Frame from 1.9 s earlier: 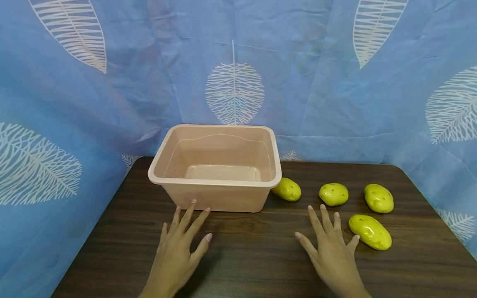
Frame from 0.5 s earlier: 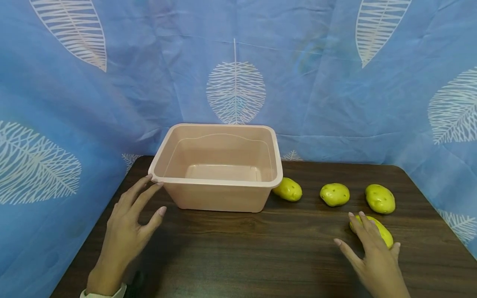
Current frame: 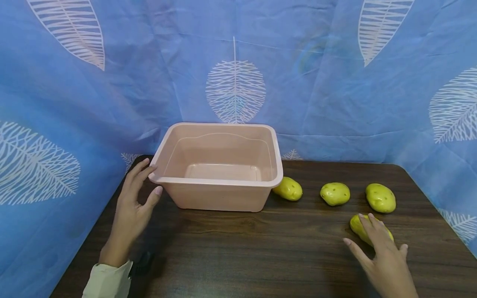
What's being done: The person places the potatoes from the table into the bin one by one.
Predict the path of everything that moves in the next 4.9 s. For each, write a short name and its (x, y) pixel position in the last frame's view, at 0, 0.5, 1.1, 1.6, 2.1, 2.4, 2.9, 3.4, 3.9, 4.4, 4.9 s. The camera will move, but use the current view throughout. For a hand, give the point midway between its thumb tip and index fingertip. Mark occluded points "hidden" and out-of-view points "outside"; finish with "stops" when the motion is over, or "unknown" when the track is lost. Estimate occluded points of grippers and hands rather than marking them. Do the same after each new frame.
right hand: (359, 225) (371, 227) (379, 225) (376, 222) (375, 221) (372, 224) (371, 226) (372, 225) (372, 224) (371, 222) (369, 221)

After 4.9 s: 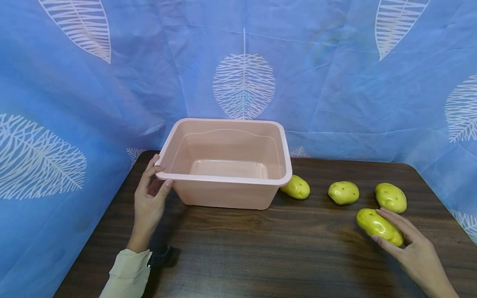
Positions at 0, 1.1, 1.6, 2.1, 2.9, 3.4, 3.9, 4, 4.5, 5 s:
long yellow potato: (379, 228) (384, 215) (376, 205) (359, 193) (335, 177) (324, 168) (309, 157) (307, 156) (298, 145) (290, 139)
right hand: (379, 222) (384, 210) (377, 200) (357, 191) (336, 176) (324, 167) (308, 155) (307, 154) (297, 143) (290, 136)

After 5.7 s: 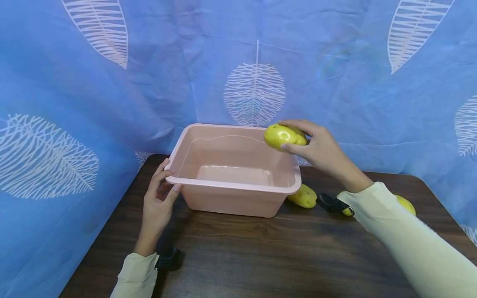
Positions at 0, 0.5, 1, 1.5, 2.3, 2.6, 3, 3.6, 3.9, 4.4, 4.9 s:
long yellow potato: (285, 137) (273, 131) (261, 126) (250, 123) (234, 123) (226, 124) (218, 127) (211, 136) (208, 136) (208, 139) (207, 148)
right hand: (284, 134) (272, 128) (262, 123) (252, 119) (237, 118) (229, 120) (221, 124) (212, 133) (209, 133) (209, 135) (208, 145)

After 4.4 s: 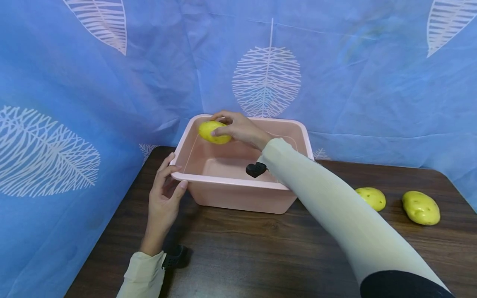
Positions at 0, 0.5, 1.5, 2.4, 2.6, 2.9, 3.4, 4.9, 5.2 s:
long yellow potato: (215, 132) (215, 142) (216, 147) (214, 159) (231, 177) stops
right hand: (216, 128) (215, 138) (218, 141) (222, 140) (221, 138) (221, 137) (222, 135) (247, 119) (257, 118)

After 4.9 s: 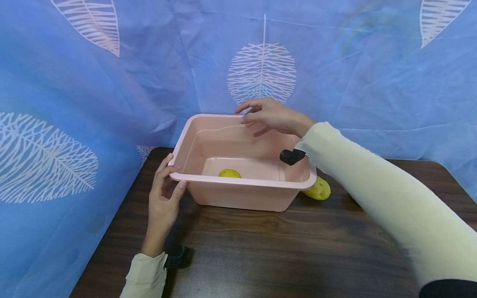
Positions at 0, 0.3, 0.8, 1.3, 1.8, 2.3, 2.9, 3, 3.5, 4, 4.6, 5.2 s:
right hand: (243, 117) (254, 115) (267, 117) (283, 121) (299, 127) (321, 136) (341, 153) (344, 156) (355, 174) (358, 193) (371, 204) (377, 206)

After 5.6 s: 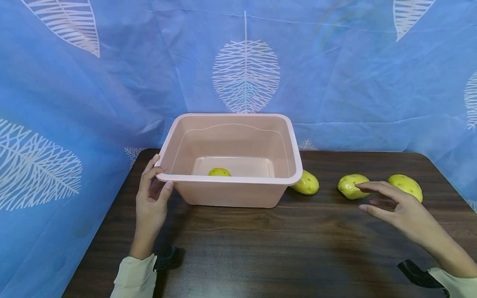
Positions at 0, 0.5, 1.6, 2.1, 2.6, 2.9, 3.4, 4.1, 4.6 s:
right hand: (366, 197) (368, 190) (359, 186) (355, 188) (354, 186) (355, 187) stops

